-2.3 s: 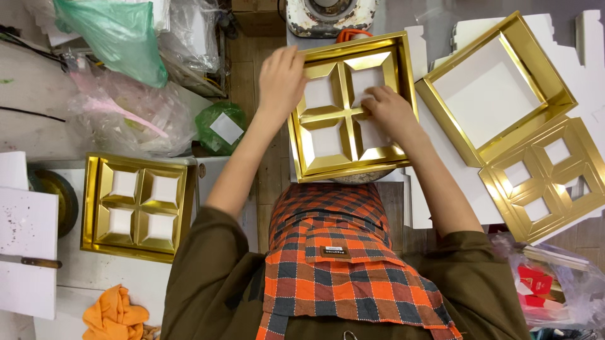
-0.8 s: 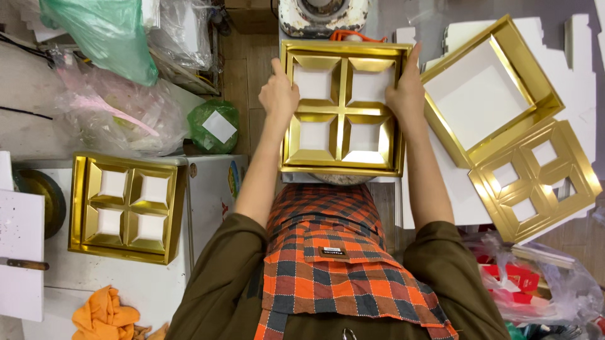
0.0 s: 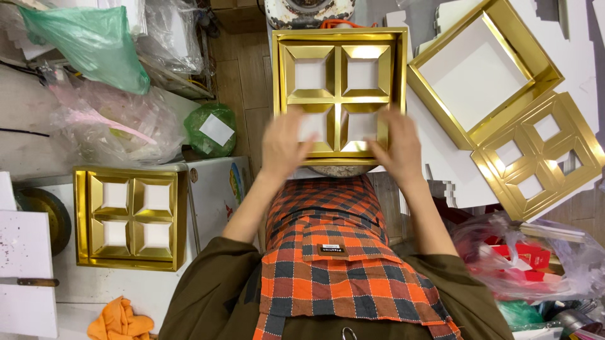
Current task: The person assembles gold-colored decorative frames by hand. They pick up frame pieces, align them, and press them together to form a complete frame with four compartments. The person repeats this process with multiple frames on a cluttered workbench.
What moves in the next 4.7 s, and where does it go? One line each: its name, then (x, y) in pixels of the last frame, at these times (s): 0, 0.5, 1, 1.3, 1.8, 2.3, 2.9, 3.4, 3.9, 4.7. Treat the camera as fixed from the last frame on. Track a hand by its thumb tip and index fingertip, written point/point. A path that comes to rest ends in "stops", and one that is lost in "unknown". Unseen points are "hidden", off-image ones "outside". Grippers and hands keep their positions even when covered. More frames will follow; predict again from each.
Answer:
gold box with four-compartment insert: (338, 98) (338, 99) (335, 98) (330, 99) (334, 86) (331, 83) (291, 81) (185, 121) (92, 219) (97, 222)
gold box tray with white bottom: (482, 72) (482, 72) (482, 72) (482, 72) (482, 72) (482, 72) (482, 72) (482, 72) (482, 72) (448, 66)
gold four-window insert sheet: (539, 156) (539, 156) (539, 156) (539, 156) (539, 156) (520, 141) (505, 135) (502, 149) stops
left hand: (316, 136)/(301, 112) (339, 162)/(322, 141) (350, 116)/(343, 73) (346, 105)/(328, 61) (372, 168)/(370, 138) (382, 159)/(380, 138) (327, 153)/(323, 130) (233, 174)/(233, 165) (154, 218)/(142, 213) (328, 164)/(325, 137)
right hand: (367, 141)/(381, 112) (354, 167)/(358, 153) (334, 164)/(354, 117) (329, 145)/(349, 113) (499, 177)/(533, 187) (526, 188)/(535, 194) (515, 177)/(539, 179) (380, 130)/(383, 121) (344, 140)/(343, 130) (428, 111)/(433, 108)

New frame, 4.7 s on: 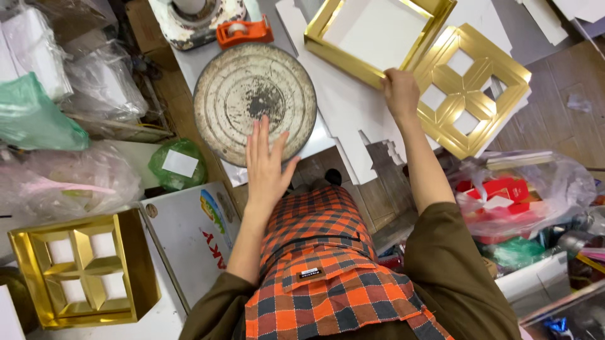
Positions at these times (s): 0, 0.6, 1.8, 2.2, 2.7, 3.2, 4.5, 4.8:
gold box tray with white bottom: (378, 30) (260, 109) (257, 116) (219, 132) stops
gold four-window insert sheet: (465, 90) (465, 90) (496, 50) (278, 107) (240, 132) (245, 171) (255, 172) (269, 169)
left hand: (295, 158)/(284, 133) (303, 156)/(288, 144) (306, 158)/(289, 145) (319, 181)/(316, 157) (201, 203)/(209, 183) (163, 168)/(129, 154) (281, 142)/(274, 115) (249, 149)/(223, 128)
right hand: (379, 79)/(383, 76) (359, 138)/(367, 114) (515, 103)/(526, 71) (340, 197)/(340, 146) (283, 208)/(262, 181) (275, 118)/(269, 109) (285, 129)/(285, 119) (296, 126)/(299, 112)

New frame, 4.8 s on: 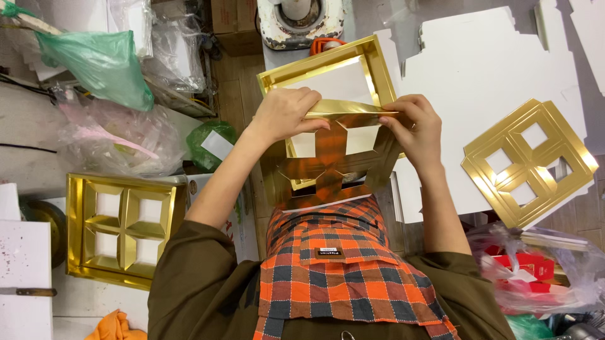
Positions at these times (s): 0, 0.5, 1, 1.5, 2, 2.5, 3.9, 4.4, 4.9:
gold four-window insert sheet: (329, 156) (333, 163) (338, 160) (341, 155) (305, 135) (308, 153) (310, 143) (305, 152) (326, 151)
left hand: (329, 127)/(311, 102) (320, 133)/(308, 112) (318, 131)/(313, 109) (325, 108)/(324, 83) (322, 85)/(319, 62) (348, 121)/(336, 98) (333, 101)/(327, 55) (331, 108)/(328, 97) (325, 115)/(318, 78)
right hand: (380, 117)/(386, 105) (335, 122)/(342, 113) (327, 129)/(332, 109) (334, 103)/(343, 103) (347, 103)/(348, 95) (348, 114)/(357, 106) (355, 106)/(357, 87) (348, 108)/(371, 70) (365, 100)/(371, 88)

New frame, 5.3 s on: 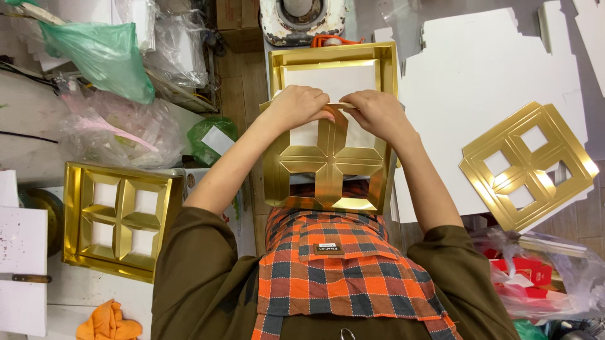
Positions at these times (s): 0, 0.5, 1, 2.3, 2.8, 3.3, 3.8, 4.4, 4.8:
gold four-window insert sheet: (329, 158) (332, 159) (335, 138) (334, 156) (331, 161) (333, 144) (294, 143) (311, 91) (314, 90)
left hand: (333, 122)/(318, 104) (310, 106)/(307, 103) (325, 83)/(311, 43) (317, 125)/(321, 85) (312, 112)/(312, 102) (316, 90)/(306, 42) (309, 77)/(315, 72) (355, 96)/(330, 52) (341, 78)/(340, 70)
right hand: (347, 110)/(346, 101) (349, 112)/(348, 105) (347, 88)/(352, 82) (381, 106)/(385, 97) (363, 119)/(370, 90) (375, 87)/(381, 89) (352, 121)/(375, 72) (382, 105)/(381, 95) (375, 114)/(379, 102)

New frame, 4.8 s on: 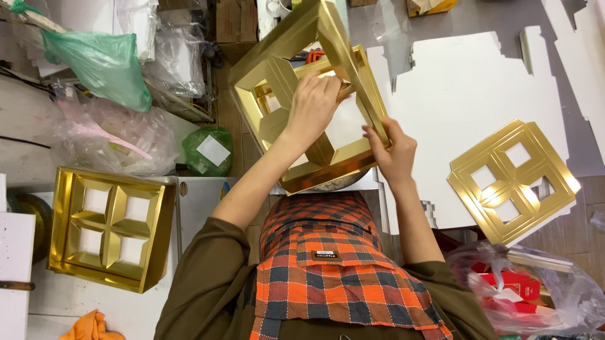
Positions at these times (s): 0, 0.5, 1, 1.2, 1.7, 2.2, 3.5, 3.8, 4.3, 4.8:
gold four-window insert sheet: (310, 102) (316, 119) (324, 144) (334, 136) (335, 134) (336, 135) (304, 127) (313, 126) (316, 141) (328, 111)
left hand: (336, 92)/(336, 85) (351, 147)/(345, 152) (339, 179)/(340, 174) (317, 168)/(335, 137) (307, 133)/(314, 122) (323, 140)/(306, 134) (299, 65)/(303, 58) (318, 68)/(323, 62) (330, 85)/(323, 77) (287, 109)/(254, 76)
right hand: (368, 127)/(372, 115) (368, 116)/(363, 81) (353, 143)/(341, 127) (365, 147)/(357, 123) (357, 135)/(359, 130) (348, 144)/(356, 134) (342, 146)/(339, 124) (327, 131)/(326, 114) (334, 142)/(335, 135) (341, 114)/(348, 108)

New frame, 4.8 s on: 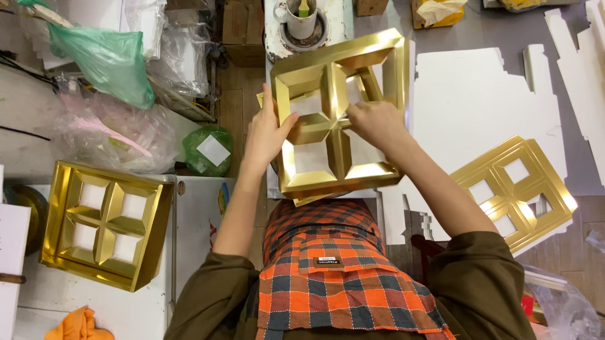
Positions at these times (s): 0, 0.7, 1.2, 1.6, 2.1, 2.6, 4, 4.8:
gold box tray with white bottom: (326, 123) (326, 123) (326, 123) (326, 123) (326, 123) (326, 123) (326, 123) (334, 134)
gold four-window insert sheet: (337, 118) (332, 147) (333, 151) (333, 160) (330, 143) (329, 141) (331, 161) (340, 138)
left hand: (297, 114)/(265, 80) (271, 143)/(260, 123) (274, 140)/(267, 126) (278, 138)/(271, 124) (278, 126)/(271, 112) (306, 112)/(305, 93) (347, 121)/(344, 60) (308, 195)/(287, 158)
right hand: (350, 122)/(357, 116) (402, 219)/(393, 144) (395, 211)/(398, 145) (373, 196)/(381, 128) (373, 207)/(374, 150) (368, 194)/(370, 169) (383, 109)/(385, 104) (372, 84)/(379, 82)

